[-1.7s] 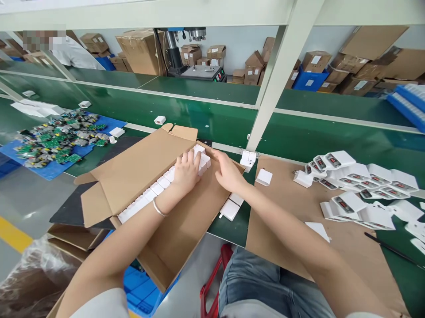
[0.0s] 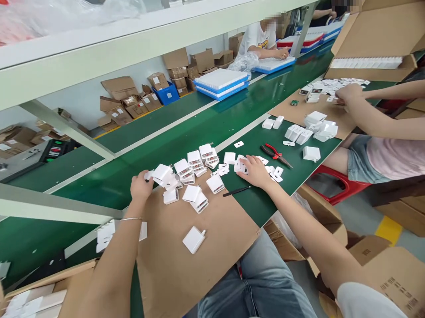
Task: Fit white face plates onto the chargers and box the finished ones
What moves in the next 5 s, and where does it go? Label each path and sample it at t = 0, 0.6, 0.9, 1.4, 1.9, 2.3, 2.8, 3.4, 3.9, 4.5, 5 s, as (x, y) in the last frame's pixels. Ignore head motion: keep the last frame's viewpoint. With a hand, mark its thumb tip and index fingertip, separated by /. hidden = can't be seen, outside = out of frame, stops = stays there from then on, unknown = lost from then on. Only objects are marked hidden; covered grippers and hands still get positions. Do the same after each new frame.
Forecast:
white charger: (149, 176) (145, 217) (175, 213) (191, 215) (210, 230) (211, 227) (218, 234) (219, 238) (220, 234) (221, 231) (222, 231)
black tweezers: (236, 191) (236, 191) (235, 195) (232, 208) (232, 208) (235, 210) (239, 214) (223, 289) (216, 275) (211, 278) (217, 261)
white face plate: hidden hidden hidden hidden hidden (209, 234) (206, 243) stops
left hand: (154, 178)/(150, 172) (140, 226)/(127, 220) (171, 225)/(162, 220) (190, 227)/(179, 217) (205, 245)/(189, 240) (203, 240)/(189, 234) (208, 244)/(194, 239) (203, 246)/(193, 244) (202, 241)/(195, 241) (202, 242)/(201, 234) (204, 240)/(194, 234)
right hand: (240, 171)/(243, 159) (241, 176)/(239, 168) (245, 194)/(241, 194) (241, 182)/(231, 180) (239, 179)/(236, 179) (227, 213)/(219, 212) (244, 210)/(236, 209) (214, 277)/(199, 268) (209, 266)/(199, 262) (203, 262)/(194, 261) (214, 254)/(208, 251)

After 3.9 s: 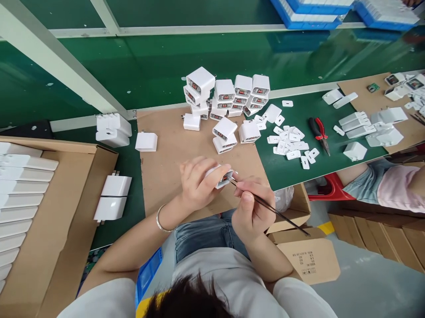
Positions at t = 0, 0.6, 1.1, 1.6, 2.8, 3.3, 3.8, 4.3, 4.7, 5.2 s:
white charger: (222, 177) (222, 176) (223, 175) (221, 177) (220, 162) (223, 167) (237, 167) (248, 188) (242, 180) (236, 174)
black tweezers: (268, 206) (260, 206) (281, 194) (267, 171) (267, 151) stops
white face plate: (234, 176) (234, 176) (234, 176) (234, 176) (222, 165) (222, 171) (236, 179) (239, 187) (242, 193) (236, 179)
left hand: (226, 173)/(230, 168) (225, 173)/(231, 166) (228, 173)/(227, 161) (228, 174)/(223, 171) (214, 166)/(222, 158) (220, 174)/(223, 163) (234, 181)/(232, 152) (243, 203)/(242, 183) (243, 194)/(237, 178) (236, 174)/(229, 174)
right hand: (246, 196)/(239, 188) (235, 190)/(229, 185) (263, 187)/(252, 182) (256, 167)/(249, 162) (224, 172)/(221, 160) (228, 167)/(219, 160) (236, 177)/(245, 161) (240, 206)/(257, 191) (238, 193)/(255, 189) (243, 173)/(247, 184)

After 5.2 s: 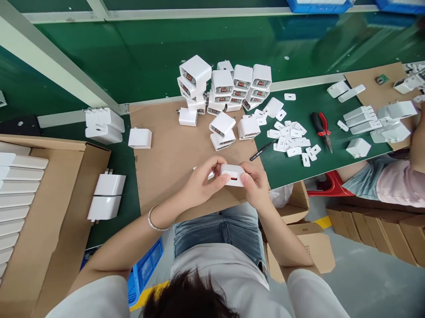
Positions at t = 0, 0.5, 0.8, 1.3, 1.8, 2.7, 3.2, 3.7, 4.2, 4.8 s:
white charger: (232, 175) (237, 183) (236, 185) (231, 175) (178, 140) stops
white charger: (203, 166) (203, 166) (203, 166) (203, 166) (203, 166) (214, 168) (222, 174) (221, 175) (225, 176) (225, 177)
white face plate: (233, 179) (236, 196) (236, 198) hidden hidden hidden hidden hidden hidden hidden
white face plate: hidden hidden hidden hidden hidden (270, 130) (234, 166) (231, 165) (225, 175) (222, 176)
white face plate: hidden hidden hidden hidden hidden hidden hidden (241, 161) (236, 144) (236, 144)
left hand: (232, 174)/(226, 173) (237, 197)/(228, 177) (235, 199)/(229, 179) (226, 184)/(230, 169) (181, 147)/(174, 134) (217, 171)/(220, 161) (213, 163)/(228, 167) (212, 162)/(223, 168) (221, 170)/(224, 170) (217, 162)/(226, 171)
right hand: (240, 173)/(245, 183) (236, 200)/(249, 188) (240, 205)/(248, 190) (231, 188)/(237, 169) (240, 169)/(237, 161) (269, 134)/(270, 129) (232, 165)/(234, 161) (241, 167)/(241, 159) (226, 180)/(219, 166) (223, 181)/(218, 166)

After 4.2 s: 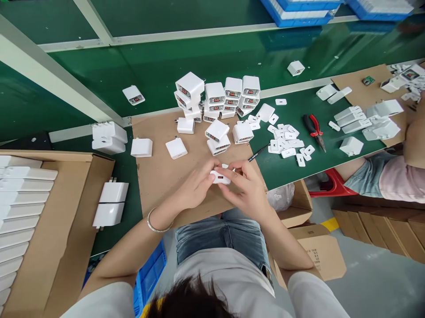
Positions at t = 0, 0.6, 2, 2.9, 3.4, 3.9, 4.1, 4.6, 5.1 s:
white charger: (218, 178) (217, 179) (217, 174) (225, 171) (229, 174) stops
white face plate: (220, 178) (218, 179) (218, 178) (226, 176) (229, 183) stops
left hand: (216, 173)/(221, 174) (212, 166)/(223, 174) (216, 173)/(220, 168) (222, 175)/(221, 169) (226, 181)/(223, 174) (225, 181)/(219, 178) (226, 180)/(218, 177) (232, 178)/(224, 173) (228, 175)/(223, 174)
right hand: (222, 182)/(214, 170) (220, 184)/(213, 169) (223, 174)/(221, 166) (231, 174)/(228, 164) (233, 178)/(236, 184) (236, 180)/(239, 184) (231, 177)/(239, 184) stops

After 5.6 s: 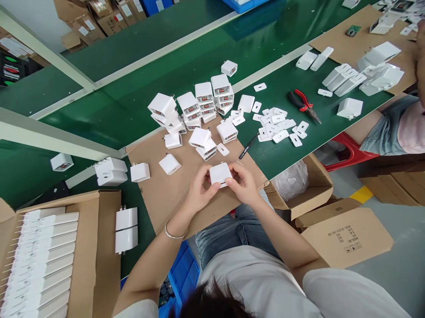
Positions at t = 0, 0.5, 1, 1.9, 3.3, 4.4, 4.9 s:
white charger: (220, 174) (220, 179) (216, 180) (163, 167) stops
white charger: (61, 163) (61, 163) (61, 163) (61, 163) (175, 181) (196, 186) (188, 182)
white face plate: (222, 149) (222, 149) (222, 149) (222, 149) (211, 180) (215, 175) (214, 176)
left hand: (220, 183)/(217, 175) (218, 186)/(215, 182) (219, 191)/(214, 180) (140, 152)/(133, 145) (161, 166)/(178, 161) (205, 193)/(206, 173) (203, 185)/(194, 166)
right hand: (224, 178)/(229, 180) (223, 183)/(235, 184) (215, 187)/(226, 185) (215, 177)/(216, 162) (220, 186)/(208, 184) (220, 179)/(215, 169) (221, 178)/(216, 175)

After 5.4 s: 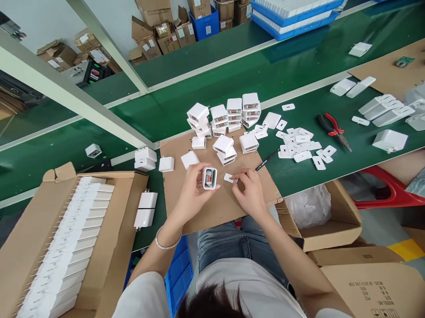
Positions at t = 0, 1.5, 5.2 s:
white charger: (209, 178) (191, 212) hidden
white face plate: (230, 178) (229, 189) hidden
left hand: (219, 186)/(212, 167) (196, 213)/(189, 199) unknown
right hand: (236, 182)/(231, 180) (228, 189)/(228, 182) unknown

